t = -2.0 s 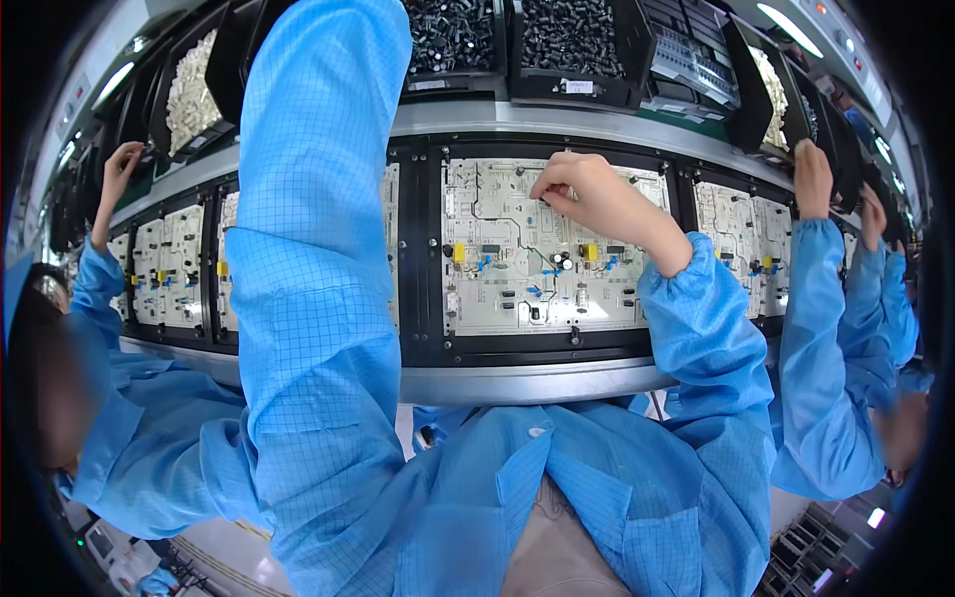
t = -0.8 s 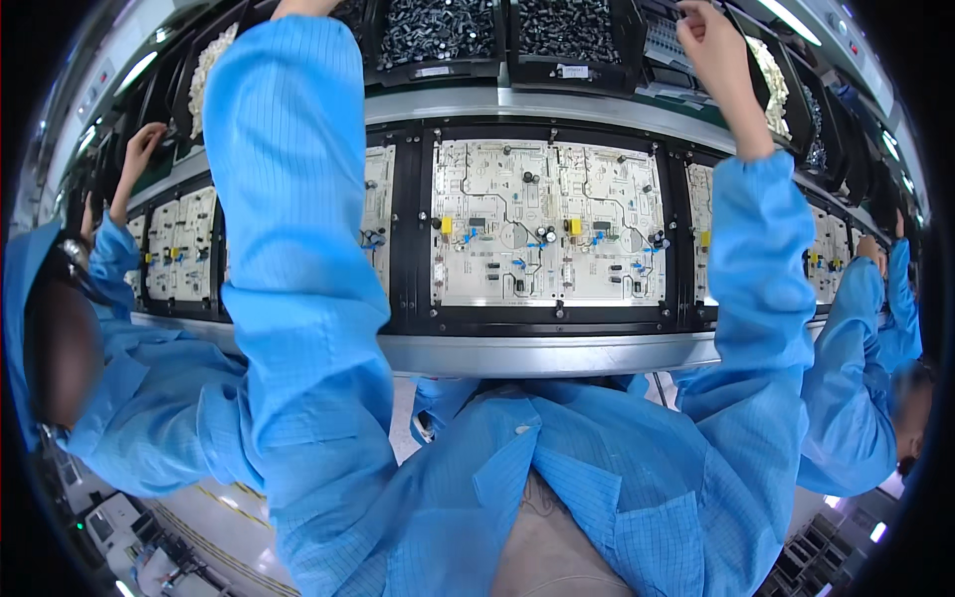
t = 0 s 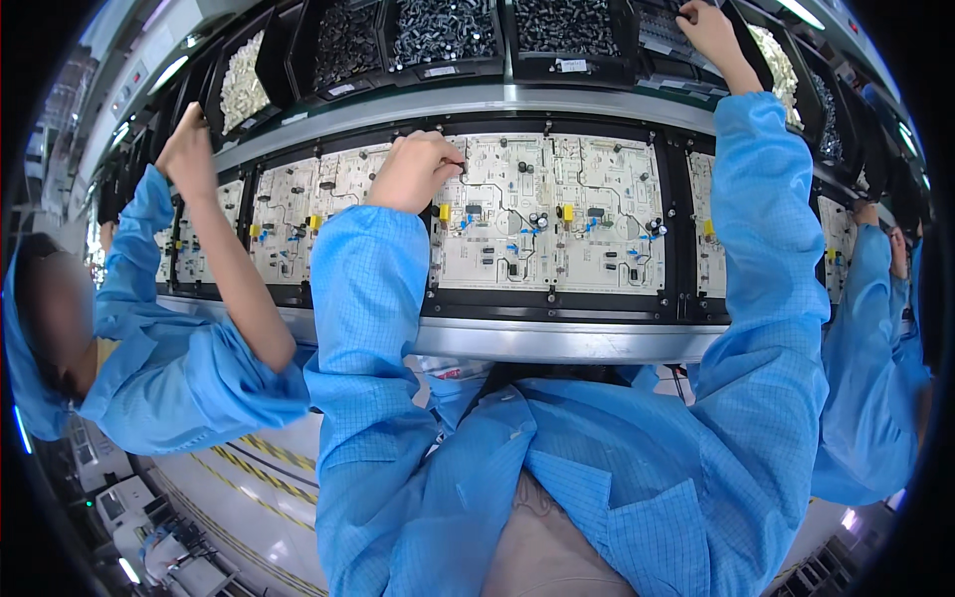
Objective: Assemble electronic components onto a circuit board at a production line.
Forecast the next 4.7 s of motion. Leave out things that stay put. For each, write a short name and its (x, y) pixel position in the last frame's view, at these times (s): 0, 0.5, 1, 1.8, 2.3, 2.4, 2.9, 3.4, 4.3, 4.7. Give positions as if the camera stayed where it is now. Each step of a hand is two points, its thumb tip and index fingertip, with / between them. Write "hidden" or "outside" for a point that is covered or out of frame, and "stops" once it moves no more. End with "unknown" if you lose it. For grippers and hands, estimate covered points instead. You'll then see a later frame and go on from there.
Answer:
small black cylindrical capacitor: hidden hidden (576, 29) (630, 167) (634, 169) (631, 169) (638, 175) stops
small black cylindrical capacitor: hidden hidden hidden hidden hidden hidden hidden hidden (604, 35) (673, 83)
left hand: (452, 168)/(456, 158) (451, 174)/(456, 164) (456, 171)/(457, 159) (485, 17)/(483, 11) outside outside outside outside outside (568, 161)/(571, 153)
right hand: (684, 22)/(686, 15) outside (582, 31)/(577, 25) (635, 169)/(630, 161) (633, 172)/(635, 162) (633, 175)/(636, 165) (628, 104)/(628, 88) (594, 46)/(590, 33) (603, 40)/(609, 37) (672, 90)/(684, 84)

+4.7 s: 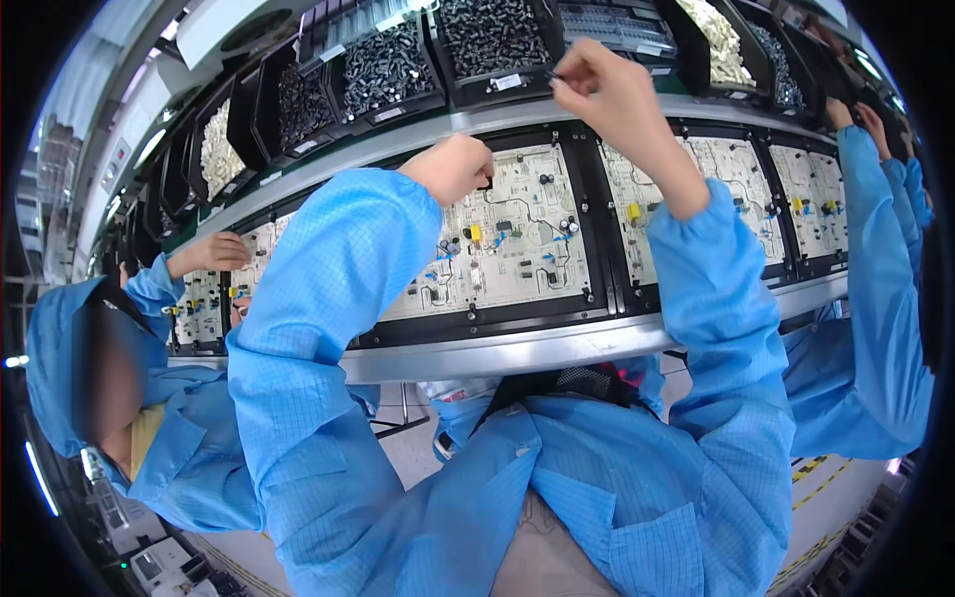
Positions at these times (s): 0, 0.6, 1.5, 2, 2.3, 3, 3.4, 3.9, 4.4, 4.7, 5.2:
small black cylindrical capacitor: (555, 78) (609, 136) (598, 165) hidden hidden hidden hidden hidden hidden hidden (645, 128)
left hand: (483, 181)/(489, 172) (475, 185)/(480, 176) (478, 190)/(481, 174) (362, 10)/(368, 1) (850, 334)/(862, 289) (549, 309)/(559, 309) (565, 305)/(573, 305) (551, 348)/(556, 347) (531, 387)/(533, 384) (526, 401)/(525, 396) (529, 329)/(531, 321)
right hand: (556, 85)/(569, 74) (609, 141)/(618, 134) (603, 173)/(600, 162) (728, 293)/(715, 309) (773, 348)/(761, 350) (688, 334)/(682, 336) (681, 342)/(679, 345) (696, 348)/(693, 350) (719, 344)/(711, 345) (742, 342)/(747, 343) (648, 128)/(652, 118)

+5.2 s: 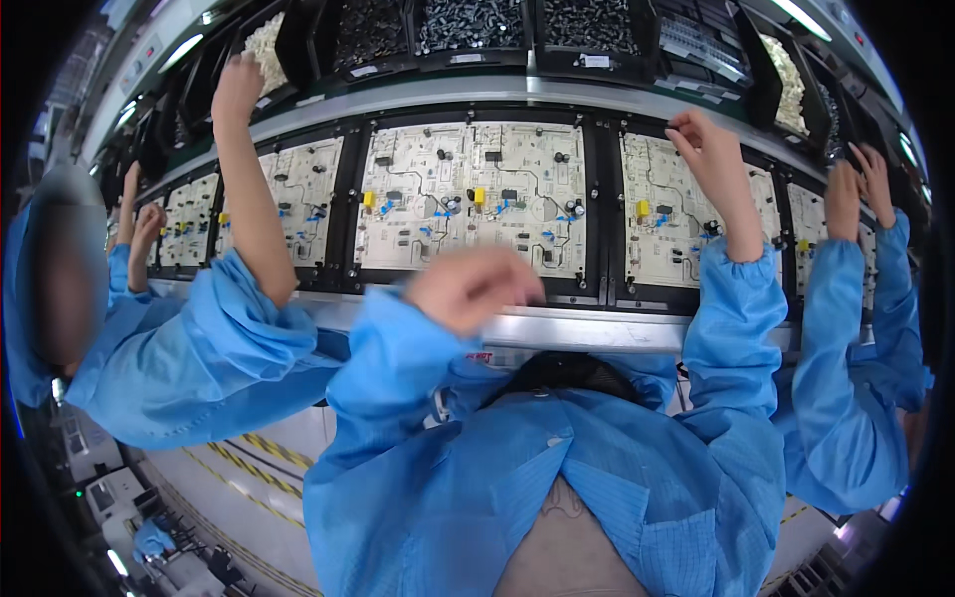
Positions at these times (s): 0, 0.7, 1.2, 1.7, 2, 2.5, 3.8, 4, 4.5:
small black cylindrical capacitor: (668, 128) (675, 138) (706, 149) (684, 165) (686, 165) (702, 177) hidden hidden hidden
black cylindrical capacitor: hidden hidden hidden hidden hidden hidden (544, 21) (579, 53) (633, 194)
left hand: (520, 297)/(522, 290) outside outside outside outside (402, 19)/(382, 19) (408, 33)/(402, 24) (413, 41)/(405, 37) (404, 15)/(402, 12)
right hand: (672, 128)/(677, 120) (679, 142)/(678, 132) (705, 154)/(703, 144) (686, 167)/(683, 161) (691, 169)/(689, 164) (690, 177)/(691, 165) (552, 18)/(551, 14) (591, 57)/(583, 49) (638, 197)/(632, 188)

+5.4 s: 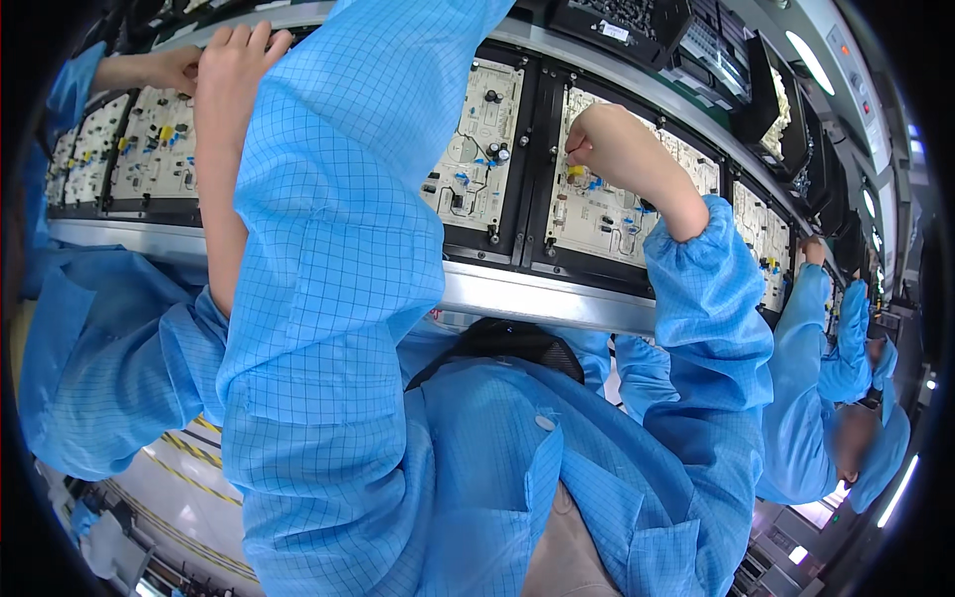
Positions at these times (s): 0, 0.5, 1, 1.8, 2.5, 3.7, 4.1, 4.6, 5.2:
left hand: outside outside outside (605, 231)/(614, 219) (603, 246)/(620, 234) (605, 248)/(613, 238) (605, 242)/(609, 235) (606, 247)/(606, 240) (628, 203)/(618, 181)
right hand: (578, 153)/(577, 148) (573, 160)/(575, 152) (671, 43)/(668, 39) (714, 2)/outside (698, 33)/(704, 32) (723, 43)/(720, 39) (741, 50)/(737, 47) (718, 41)/(722, 33) (741, 40)/(741, 34)

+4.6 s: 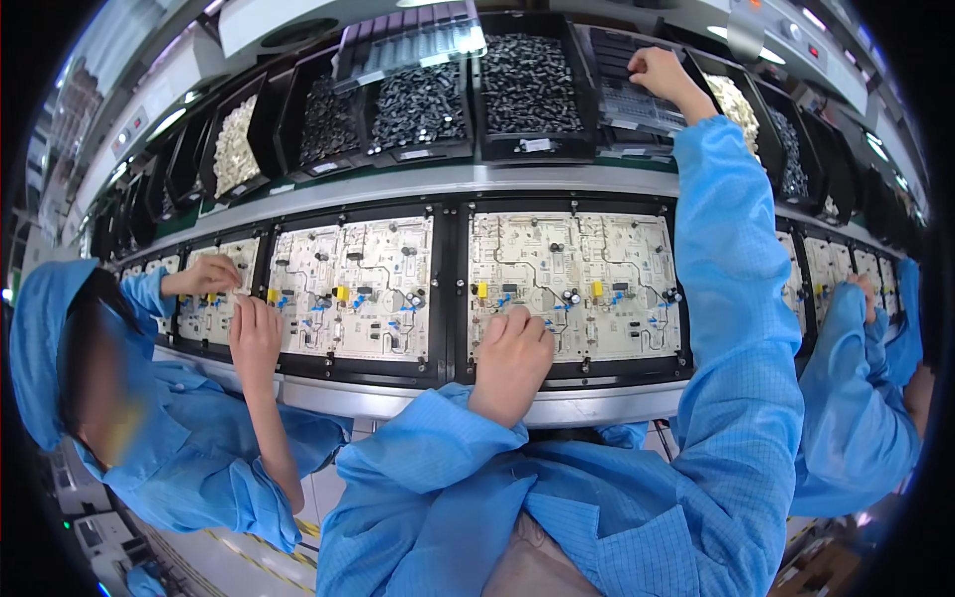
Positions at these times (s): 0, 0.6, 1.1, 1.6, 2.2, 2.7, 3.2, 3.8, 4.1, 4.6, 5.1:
black rectangular IC chip: hidden (648, 56) (492, 232) (490, 239) stops
small black leaded component: hidden hidden hidden hidden hidden hidden (559, 236) (582, 272) stops
black cylindrical capacitor: hidden hidden hidden hidden hidden hidden (522, 113) (681, 301) (674, 305) (655, 332) (653, 328)
left hand: (543, 348)/(542, 342) (516, 310)/(500, 294) (358, 106)/(352, 97) (371, 119)/(365, 107) (368, 120)/(369, 99) (363, 82)/(352, 83) (555, 240)/(556, 234) (576, 279)/(580, 264) stops
right hand: (632, 78)/(633, 66) (652, 61)/(651, 55) (499, 224)/(490, 216) (500, 231)/(490, 225) (499, 238)/(490, 232) (449, 109)/(451, 104) (539, 122)/(542, 112) (685, 312)/(684, 296) (679, 317)/(680, 302) (664, 344)/(666, 330) (662, 340)/(665, 327)

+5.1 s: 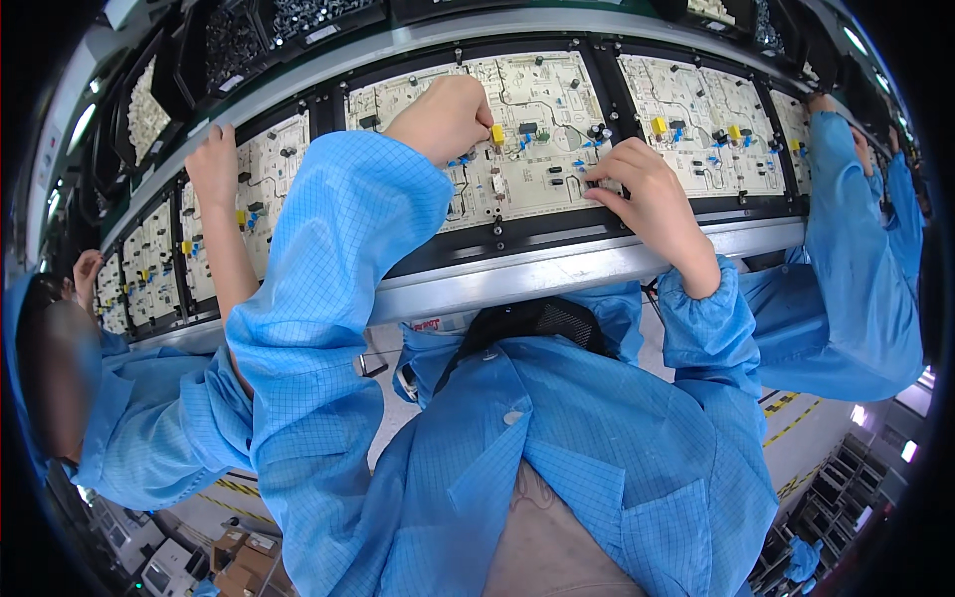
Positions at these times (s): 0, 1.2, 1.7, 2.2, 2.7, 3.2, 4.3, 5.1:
small black cylindrical capacitor: hidden hidden hidden hidden outside outside (610, 63) (564, 81)
left hand: (480, 131)/(482, 124) (479, 136)/(478, 126) (484, 133)/(485, 133) (481, 135)/(485, 133) (484, 138)/(474, 131) outside outside outside
right hand: (598, 193)/(598, 177) (594, 195)/(589, 180) (597, 194)/(591, 179) outside outside outside (616, 75)/(616, 61) (574, 85)/(569, 77)

